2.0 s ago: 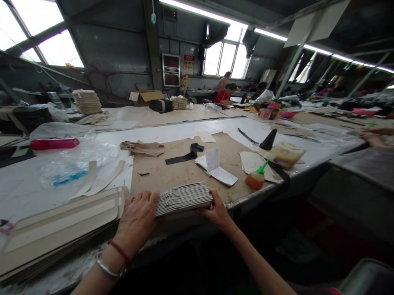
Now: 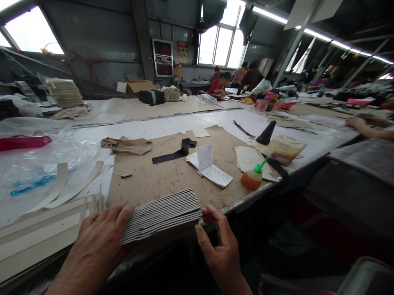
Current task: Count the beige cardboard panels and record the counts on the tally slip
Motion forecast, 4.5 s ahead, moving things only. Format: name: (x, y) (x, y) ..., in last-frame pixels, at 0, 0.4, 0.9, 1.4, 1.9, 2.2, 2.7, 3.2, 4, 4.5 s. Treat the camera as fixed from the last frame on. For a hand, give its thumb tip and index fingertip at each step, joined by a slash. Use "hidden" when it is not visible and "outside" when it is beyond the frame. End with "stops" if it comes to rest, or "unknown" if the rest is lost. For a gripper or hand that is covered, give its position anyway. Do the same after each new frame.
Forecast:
left hand: (125, 232)/(134, 208) (118, 237)/(133, 210) stops
right hand: (201, 227)/(206, 208) (198, 227)/(197, 209) (196, 226)/(196, 212) (195, 226)/(196, 215) (195, 225)/(196, 214) (194, 223)/(195, 210) (198, 213)/(196, 194) stops

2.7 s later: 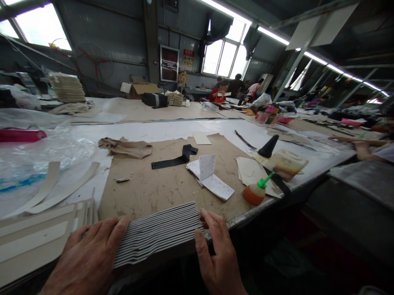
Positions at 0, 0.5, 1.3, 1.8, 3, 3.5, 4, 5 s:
stack of beige cardboard panels: (148, 237) (148, 237) (148, 237) (149, 237) (159, 213) (161, 204) stops
stack of beige cardboard panels: (28, 245) (28, 245) (28, 245) (28, 245) (28, 245) (28, 245) outside outside
right hand: (202, 234)/(201, 211) (201, 232)/(201, 214) (199, 229)/(198, 212) (199, 230)/(199, 213) (171, 187)/(173, 189) (166, 187)/(176, 194) (78, 213)/(102, 198) (13, 241)/(66, 216)

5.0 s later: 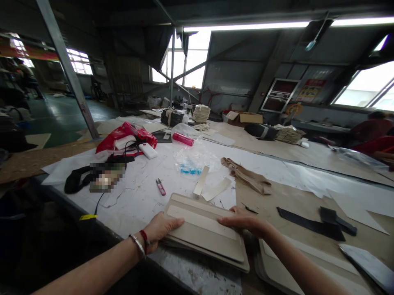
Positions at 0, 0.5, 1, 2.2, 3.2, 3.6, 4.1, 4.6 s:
stack of beige cardboard panels: (204, 232) (200, 231) (197, 236) (204, 229) (207, 232) stops
left hand: (188, 220)/(184, 216) (179, 219)/(172, 208) (171, 259)/(173, 203) (191, 234)/(198, 215) (191, 232)/(198, 215) stops
right hand: (221, 219)/(228, 216) (222, 221)/(231, 202) (227, 259)/(241, 225) outside/(265, 277) outside/(276, 269) outside/(269, 258) (260, 288)/(263, 259) (258, 285)/(263, 273)

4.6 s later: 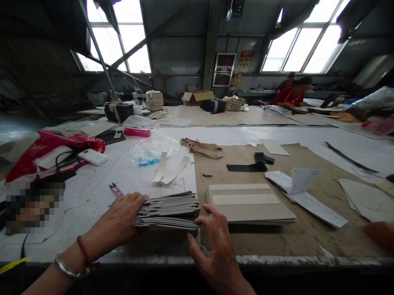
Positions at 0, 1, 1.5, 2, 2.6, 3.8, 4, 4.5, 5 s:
right hand: (196, 234)/(196, 224) (192, 231)/(191, 209) (193, 227)/(190, 208) (191, 228)/(191, 210) (190, 227)/(190, 210) (190, 225)/(199, 199) (190, 221)/(198, 196) stops

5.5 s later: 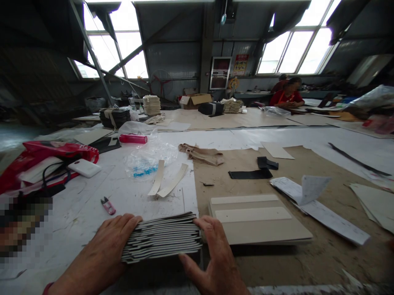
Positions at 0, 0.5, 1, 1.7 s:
left hand: (128, 248)/(142, 223) (129, 247)/(143, 223) (129, 247)/(142, 223) (126, 257)/(140, 227)
right hand: (189, 253)/(196, 222) (187, 252)/(196, 221) (188, 251)/(198, 213) (186, 251)/(189, 221)

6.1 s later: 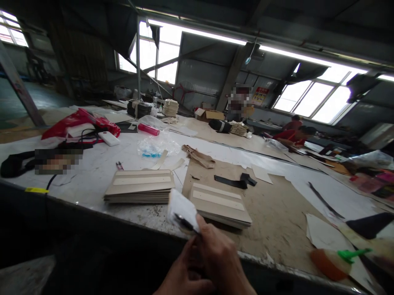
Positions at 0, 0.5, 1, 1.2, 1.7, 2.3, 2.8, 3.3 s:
white paper tally slip booklet: (183, 211) (159, 248) (160, 249) (156, 245) (160, 242) (162, 237) (162, 234) (160, 233)
black pen: (189, 225) (146, 250) (158, 242) (177, 228) (209, 239) (212, 246) (202, 238) (199, 231)
right hand: (204, 235)/(197, 216) (158, 259)/(152, 240) (158, 248)/(155, 236) (181, 231)/(175, 226) (213, 255)/(207, 242) (214, 242)/(206, 242) (193, 231)/(195, 233) (186, 222)/(184, 221)

